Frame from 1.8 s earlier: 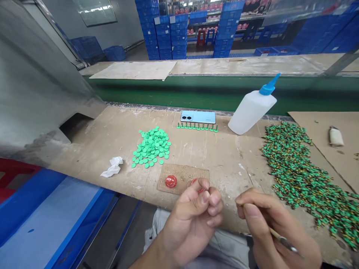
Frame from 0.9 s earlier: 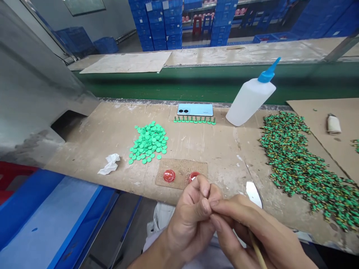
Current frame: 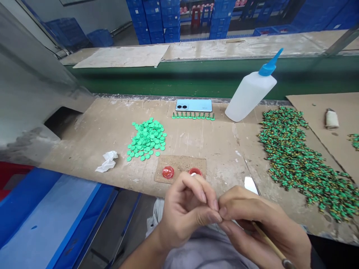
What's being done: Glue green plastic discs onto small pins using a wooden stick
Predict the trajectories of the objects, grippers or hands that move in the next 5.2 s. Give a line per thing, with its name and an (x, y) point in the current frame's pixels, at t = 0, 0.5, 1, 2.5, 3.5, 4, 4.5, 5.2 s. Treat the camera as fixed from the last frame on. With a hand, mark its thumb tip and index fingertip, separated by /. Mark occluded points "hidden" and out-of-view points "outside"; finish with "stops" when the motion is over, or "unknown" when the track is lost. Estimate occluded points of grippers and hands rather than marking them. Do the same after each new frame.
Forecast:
thin wooden stick with dark tip: (269, 242) (255, 213) (261, 229) (274, 239) (271, 253) (271, 253) (271, 252) (272, 259)
left hand: (224, 218)/(201, 205) (225, 221)/(197, 194) (225, 211)/(198, 193) (221, 204)/(209, 192) (224, 222)/(212, 199) (218, 220)/(210, 201) (225, 221)/(210, 200) (227, 224)/(202, 208)
right hand: (219, 220)/(219, 221) (217, 217)/(223, 224) (217, 216)/(222, 219) (226, 217)/(228, 213) (222, 231)/(225, 230) unknown

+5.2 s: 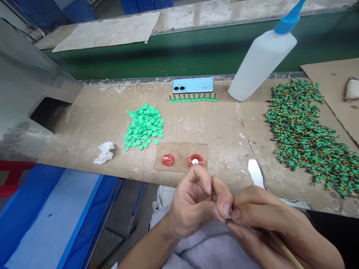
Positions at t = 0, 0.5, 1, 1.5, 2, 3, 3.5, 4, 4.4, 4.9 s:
thin wooden stick with dark tip: (284, 248) (295, 219) (258, 197) (260, 203) (262, 226) (250, 207) (252, 210) (247, 206) (254, 209) (251, 209)
left hand: (232, 213)/(204, 196) (199, 190)/(190, 183) (197, 188)/(190, 189) (200, 190)/(199, 188) (212, 187)/(211, 191) (212, 191)/(209, 193) (211, 192)/(207, 195) (210, 189)/(205, 194) (212, 189)/(205, 194) (216, 187)/(205, 191)
right hand: (226, 219)/(231, 225) (252, 196)/(246, 199) (230, 186)/(229, 190) (229, 191)/(229, 195) (223, 203)/(222, 199) (214, 197)/(209, 195) (216, 196)/(208, 196) (213, 195)/(207, 196) (216, 194)/(209, 196) (216, 194)/(209, 197)

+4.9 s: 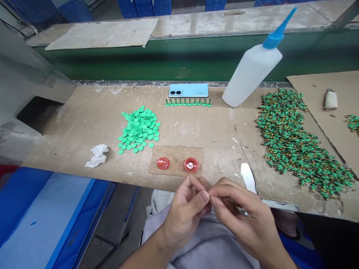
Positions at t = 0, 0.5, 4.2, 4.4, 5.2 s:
thin wooden stick with dark tip: (243, 213) (235, 223) hidden hidden hidden
light blue smartphone: (188, 90) (188, 90) hidden (164, 46) (153, 99)
left hand: (210, 192)/(200, 196) (208, 194)/(199, 197) (136, 73)/(145, 88) (121, 71)/(134, 76) (124, 75)/(136, 74)

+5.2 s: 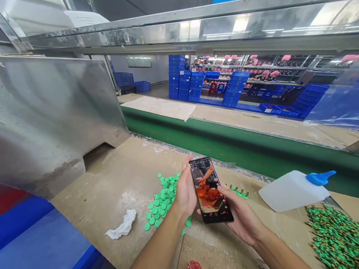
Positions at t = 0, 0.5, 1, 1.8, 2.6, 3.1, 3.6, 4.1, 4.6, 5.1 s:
light blue smartphone: (210, 190) (212, 191) (223, 157) (217, 169) (223, 168) stops
left hand: (190, 161)/(192, 155) (195, 165)/(195, 161) (181, 162)/(182, 163) (204, 187)/(202, 194) (207, 182)/(198, 186) unknown
right hand: (215, 184)/(206, 172) (213, 199)/(207, 177) (224, 159)/(215, 151) (217, 177)/(213, 166) (257, 201)/(248, 195) outside unknown

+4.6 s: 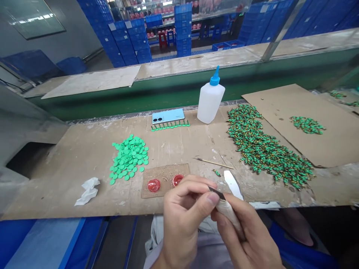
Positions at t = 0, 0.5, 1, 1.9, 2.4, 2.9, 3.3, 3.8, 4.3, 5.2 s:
small blade with tape-wrapped handle: (227, 211) (224, 227) (228, 211) (227, 202) (229, 201) (242, 214) (282, 230) (272, 215) (274, 238) (293, 255)
left hand: (217, 193)/(215, 197) (218, 213)/(213, 212) (211, 194)/(217, 202) (221, 187)/(213, 189) (221, 186)/(212, 187) (231, 204)/(217, 200) (241, 208)/(236, 208) (233, 192)/(238, 195) (229, 192)/(233, 195) (226, 192)/(230, 199)
right hand: (218, 216)/(212, 198) (226, 224)/(213, 217) (219, 218)/(213, 202) (226, 207)/(212, 204) (229, 206)/(214, 203) (233, 223)/(224, 212) (272, 235)/(264, 221) (266, 222)/(262, 212) (276, 244)/(271, 235) (294, 248)/(292, 255)

